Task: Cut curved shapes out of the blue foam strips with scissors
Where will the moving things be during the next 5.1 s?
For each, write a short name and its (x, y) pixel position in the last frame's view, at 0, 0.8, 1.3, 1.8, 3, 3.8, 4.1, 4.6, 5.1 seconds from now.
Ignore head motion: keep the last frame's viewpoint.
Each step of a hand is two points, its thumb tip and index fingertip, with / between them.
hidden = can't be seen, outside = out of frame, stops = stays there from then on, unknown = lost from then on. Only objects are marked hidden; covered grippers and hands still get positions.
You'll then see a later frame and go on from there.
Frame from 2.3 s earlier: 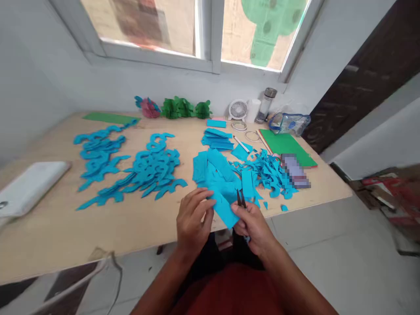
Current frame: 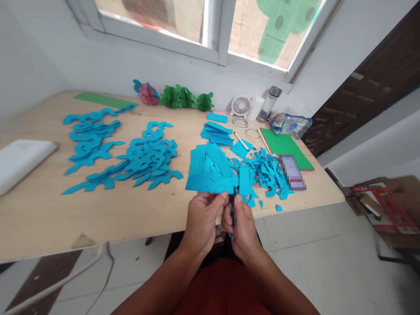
scissors with dark blades: (233, 214) (232, 214) (232, 216) (230, 218) (231, 221) (230, 222) (231, 223) (229, 224) (227, 223)
left hand: (229, 194)/(227, 196) (229, 196)/(225, 196) (230, 198)/(226, 196) (229, 196)/(223, 201) (229, 198)/(223, 207) (228, 199)/(224, 205) (228, 201)/(225, 204) (227, 201)/(223, 204) (224, 198)/(223, 199)
right hand: (238, 194)/(230, 223) (238, 196)/(231, 225) (236, 198)/(230, 223) (233, 201)/(227, 224) (235, 202)/(229, 231) (234, 203)/(228, 232) (234, 201)/(228, 230) (233, 203)/(224, 228) (229, 206)/(219, 226)

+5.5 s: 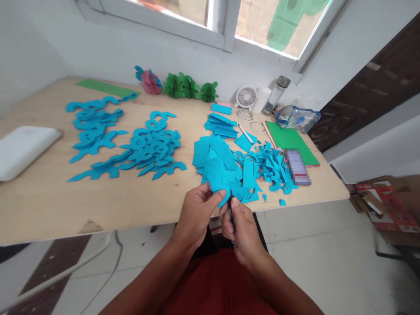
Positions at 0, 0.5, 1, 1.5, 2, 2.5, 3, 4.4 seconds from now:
blue foam strip with traced curves: (217, 179) (217, 179) (219, 179) (220, 181) (221, 181) (222, 182) (224, 182) (223, 186)
left hand: (229, 192)/(227, 196) (229, 191)/(228, 191) (230, 192)/(229, 192) (229, 193)/(229, 193) (229, 193)/(227, 195) (230, 195)/(229, 199) (229, 193)/(226, 197) (222, 195)/(218, 203)

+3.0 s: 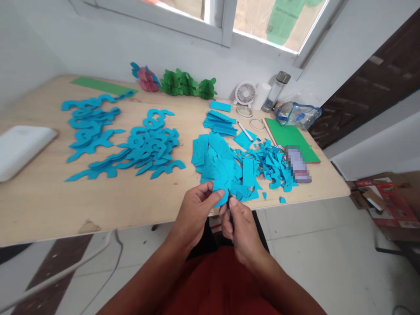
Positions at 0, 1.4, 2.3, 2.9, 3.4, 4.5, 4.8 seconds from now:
blue foam strip with traced curves: (223, 180) (222, 184) (222, 186) (221, 186) (220, 190) stops
scissors with dark blades: (230, 213) (228, 214) (228, 214) (226, 210) (226, 209) (233, 221) hidden
left hand: (228, 192)/(225, 196) (221, 194)/(217, 202) (222, 194)/(216, 204) (219, 191)/(216, 193) (222, 191)/(215, 195) (227, 196)/(221, 206) (227, 196)/(222, 205)

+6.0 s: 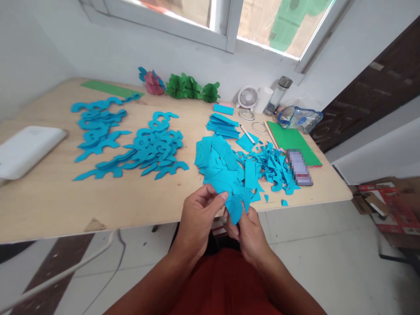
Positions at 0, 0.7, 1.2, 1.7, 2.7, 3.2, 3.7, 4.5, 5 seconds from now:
blue foam strip with traced curves: (227, 192) (227, 192) (227, 198) (227, 201) (226, 206) (227, 208) (225, 208) (224, 210) (223, 212)
scissors with dark blades: hidden hidden hidden hidden (234, 211) (234, 210) (233, 210) (233, 218) (234, 220)
left hand: (230, 194)/(224, 201) (233, 195)/(229, 204) (232, 199)/(228, 205) (232, 197)/(232, 198) (230, 199)/(232, 197) (232, 199)/(234, 199) (231, 198)/(234, 196) (231, 200)/(232, 202) (230, 201)/(232, 204)
right hand: (240, 199)/(229, 221) (240, 198)/(227, 216) (237, 201)/(230, 219) (233, 203)/(233, 219) (235, 203)/(231, 214) (235, 202)/(233, 216) (233, 202)/(231, 216) stops

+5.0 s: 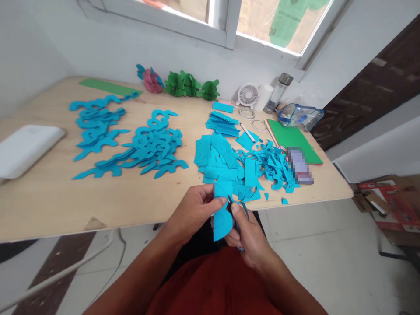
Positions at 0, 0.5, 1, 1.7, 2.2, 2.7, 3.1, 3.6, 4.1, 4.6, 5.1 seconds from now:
blue foam strip with traced curves: (223, 210) (222, 210) (222, 208) (221, 208) (220, 208) (219, 208) (218, 209) (218, 210) (218, 211) (216, 213) (214, 215)
left hand: (230, 200)/(232, 202) (231, 199)/(234, 202) (228, 197)/(228, 200) (229, 201)/(224, 204) (228, 199)/(223, 201) (225, 201)/(223, 201) (225, 202)/(222, 203) (226, 203)/(225, 203) (227, 199)/(221, 205) (226, 201)/(219, 207) (224, 202)/(219, 208)
right hand: (232, 202)/(232, 220) (232, 203)/(232, 221) (232, 202)/(233, 221) (232, 202)/(230, 220) (232, 199)/(230, 220) (232, 198)/(228, 219) (232, 199)/(228, 219) (232, 200)/(228, 222) (229, 202)/(227, 222) (230, 203)/(227, 225) (228, 203)/(227, 229)

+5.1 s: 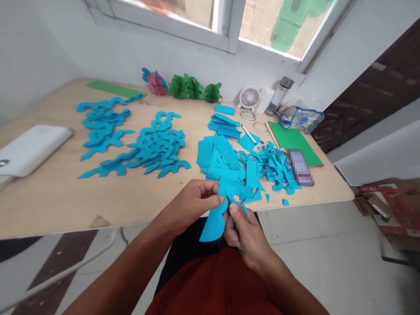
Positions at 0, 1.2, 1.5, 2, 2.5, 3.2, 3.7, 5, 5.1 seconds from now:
blue foam strip with traced curves: (217, 214) (221, 218) (223, 219) (224, 222) (223, 224) (224, 224) (221, 226) (215, 231) (214, 232)
right hand: (230, 202)/(229, 228) (231, 204)/(230, 224) (231, 204)/(233, 224) (231, 203)/(235, 224) (232, 204)/(234, 226) (233, 203)/(233, 223) (231, 204)/(233, 225) (230, 205)/(234, 237) (230, 206)/(234, 238)

